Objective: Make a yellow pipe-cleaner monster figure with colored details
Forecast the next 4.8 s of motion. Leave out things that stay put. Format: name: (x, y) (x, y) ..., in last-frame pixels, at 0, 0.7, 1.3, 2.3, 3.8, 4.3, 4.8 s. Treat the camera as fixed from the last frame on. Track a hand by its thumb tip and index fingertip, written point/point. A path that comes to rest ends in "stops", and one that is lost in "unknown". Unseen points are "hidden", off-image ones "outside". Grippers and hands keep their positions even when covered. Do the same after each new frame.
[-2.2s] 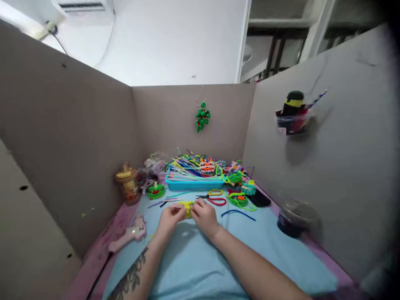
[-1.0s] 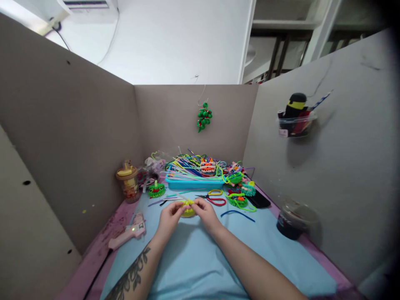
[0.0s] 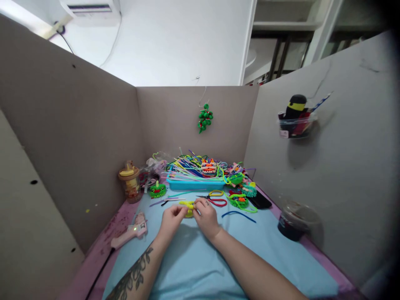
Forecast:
left hand: (187, 208)/(188, 212) (184, 207)/(186, 209) (187, 206)/(187, 206) (183, 205)/(183, 203) (189, 210)/(190, 210) (184, 205)/(185, 206) (186, 206)/(187, 207)
right hand: (196, 208)/(193, 211) (188, 209)/(188, 217) (193, 207)/(191, 211) (190, 211)/(186, 211) (190, 211)/(189, 213) stops

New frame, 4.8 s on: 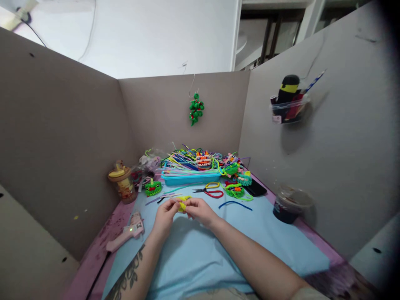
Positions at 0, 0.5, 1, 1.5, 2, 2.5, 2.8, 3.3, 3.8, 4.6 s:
right hand: (183, 208)/(182, 211) (183, 208)/(183, 211) (185, 203)/(189, 212) (191, 201)/(190, 204) (193, 203)/(192, 204) (193, 206)/(192, 207) (188, 209)/(185, 201) (186, 203)/(185, 209) (190, 202)/(189, 205) (190, 202)/(190, 203)

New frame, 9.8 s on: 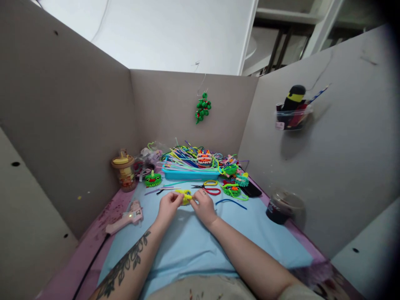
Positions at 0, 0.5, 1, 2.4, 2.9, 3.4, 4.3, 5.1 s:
left hand: (184, 195)/(182, 200) (186, 196)/(185, 196) (187, 197)/(186, 196) (184, 197)/(183, 196) (186, 200)/(185, 196) (190, 200)/(188, 195) (186, 195)/(185, 197) (181, 195)/(179, 201)

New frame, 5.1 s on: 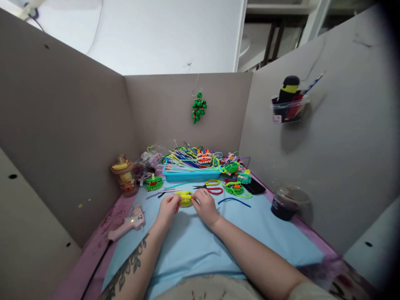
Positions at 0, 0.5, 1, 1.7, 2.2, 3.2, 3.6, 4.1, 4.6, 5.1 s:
left hand: (181, 197)/(179, 203) (184, 197)/(184, 202) (182, 197)/(183, 196) (182, 197)/(184, 199) (176, 193)/(177, 193) (188, 202)/(187, 197) (188, 202)/(187, 200) (187, 201)/(186, 197) (189, 204)/(188, 201) (177, 193)/(179, 188)
right hand: (193, 199)/(191, 200) (194, 197)/(190, 199) (191, 198)/(190, 207) (187, 203)/(187, 210) (186, 204)/(182, 202) (188, 204)/(188, 204) (186, 204)/(185, 205) (187, 203)/(185, 204) (189, 205)/(187, 211) (186, 204)/(187, 203)

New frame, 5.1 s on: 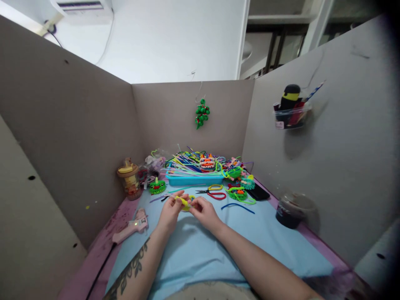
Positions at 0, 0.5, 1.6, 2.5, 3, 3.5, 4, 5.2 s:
yellow pipe cleaner: (184, 203) (186, 216) (189, 209) (194, 206) stops
left hand: (181, 197)/(183, 192) (150, 190)/(157, 196) (188, 217)/(190, 194) (190, 209)/(192, 206) (190, 206)/(191, 208) (191, 207)/(191, 203) (189, 207)/(189, 207) (191, 207)/(191, 209)
right hand: (189, 209)/(191, 208) (181, 220)/(184, 220) (188, 210)/(186, 211) (191, 207)/(191, 205) (193, 209)/(191, 211) (191, 205)/(190, 204) (192, 209)/(190, 211) (193, 209)/(189, 211)

